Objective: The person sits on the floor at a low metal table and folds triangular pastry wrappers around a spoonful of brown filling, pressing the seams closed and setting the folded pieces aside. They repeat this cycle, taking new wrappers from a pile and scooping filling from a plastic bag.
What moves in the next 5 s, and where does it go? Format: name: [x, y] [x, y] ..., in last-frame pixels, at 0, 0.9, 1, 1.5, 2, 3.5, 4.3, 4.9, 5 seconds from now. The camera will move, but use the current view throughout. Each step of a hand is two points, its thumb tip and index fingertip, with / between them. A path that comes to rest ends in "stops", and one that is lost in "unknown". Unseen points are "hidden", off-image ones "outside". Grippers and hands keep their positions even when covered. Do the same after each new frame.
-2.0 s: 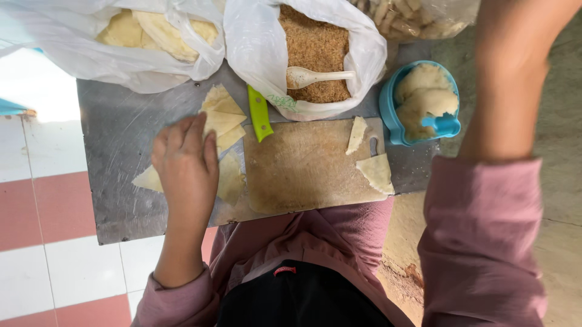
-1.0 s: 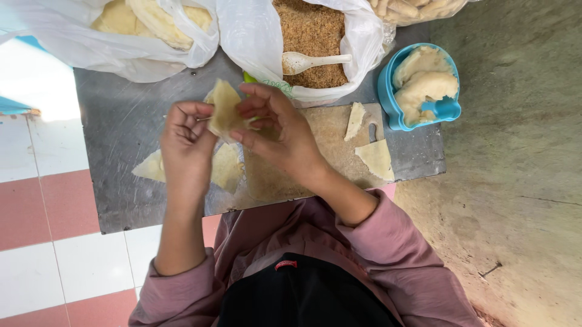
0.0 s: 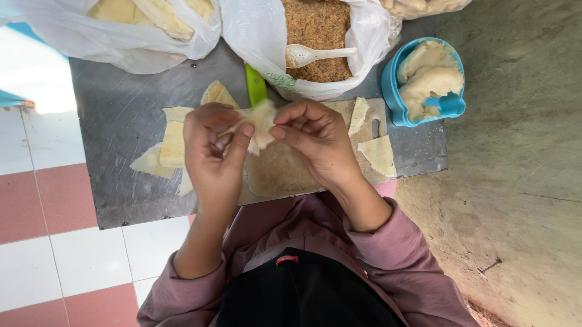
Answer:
pale triangular pastry wrapper: [258, 125] [298, 151] [286, 155] [312, 158] [321, 160] [334, 148] [318, 149] [313, 150] [320, 149]
left hand: [246, 132]/[233, 119] [277, 146]/[279, 134] [278, 146]/[275, 135] [291, 154]/[301, 148] [310, 151]/[308, 145] [324, 175]/[326, 141] [292, 162]/[283, 148] [294, 156]/[286, 149] [295, 155]/[287, 149]
right hand: [277, 131]/[277, 120] [332, 131]/[327, 118] [332, 139]/[332, 118] [319, 160]/[326, 120] [340, 160]/[345, 142] [396, 139]/[398, 126] [368, 151]/[348, 131] [341, 148]/[322, 121] [358, 144]/[348, 115]

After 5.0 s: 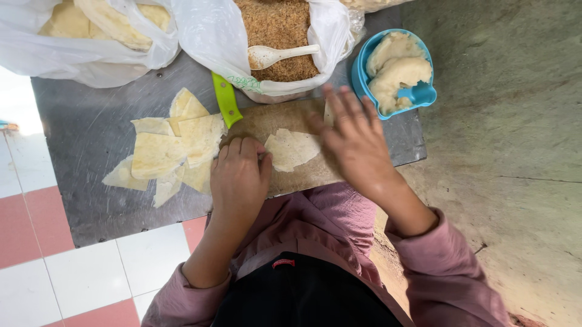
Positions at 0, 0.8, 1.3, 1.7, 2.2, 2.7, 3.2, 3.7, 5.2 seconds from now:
white plastic spoon: [276, 55] [276, 55] [311, 51] [312, 52] [320, 52] [318, 141] [300, 160] [286, 48] [286, 48]
left hand: [269, 157]/[260, 151] [271, 154]/[264, 152] [268, 155]/[263, 136] [269, 157]/[259, 134] [265, 154]/[256, 133] [269, 159]/[254, 131] [276, 157]/[255, 120] [282, 156]/[280, 143] [283, 164]/[288, 153]
right hand: [333, 141]/[318, 112] [329, 81]/[331, 61] [327, 47]/[325, 43] [337, 37]/[335, 37] [345, 40]/[342, 40] [344, 137]/[342, 134] [319, 178]/[317, 170] [312, 67]/[313, 56] [300, 148]/[294, 129]

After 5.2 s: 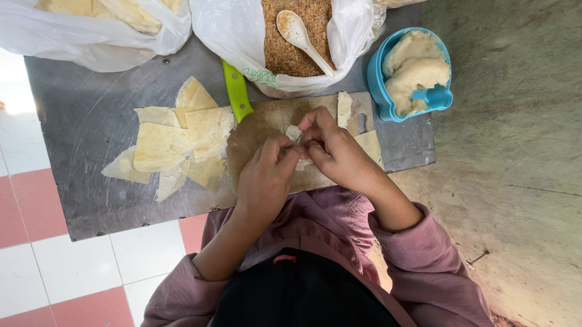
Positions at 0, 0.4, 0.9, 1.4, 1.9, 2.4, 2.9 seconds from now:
left hand: [292, 162]/[299, 151] [295, 171]/[294, 153] [295, 156]/[291, 151] [295, 161]/[292, 154] [292, 148]/[287, 144] [295, 156]/[292, 148] [290, 147]/[283, 138]
right hand: [311, 147]/[306, 127] [321, 166]/[311, 151] [307, 155]/[308, 146] [306, 159]/[304, 149] [305, 152]/[304, 142] [305, 155]/[303, 145] [301, 150]/[298, 135]

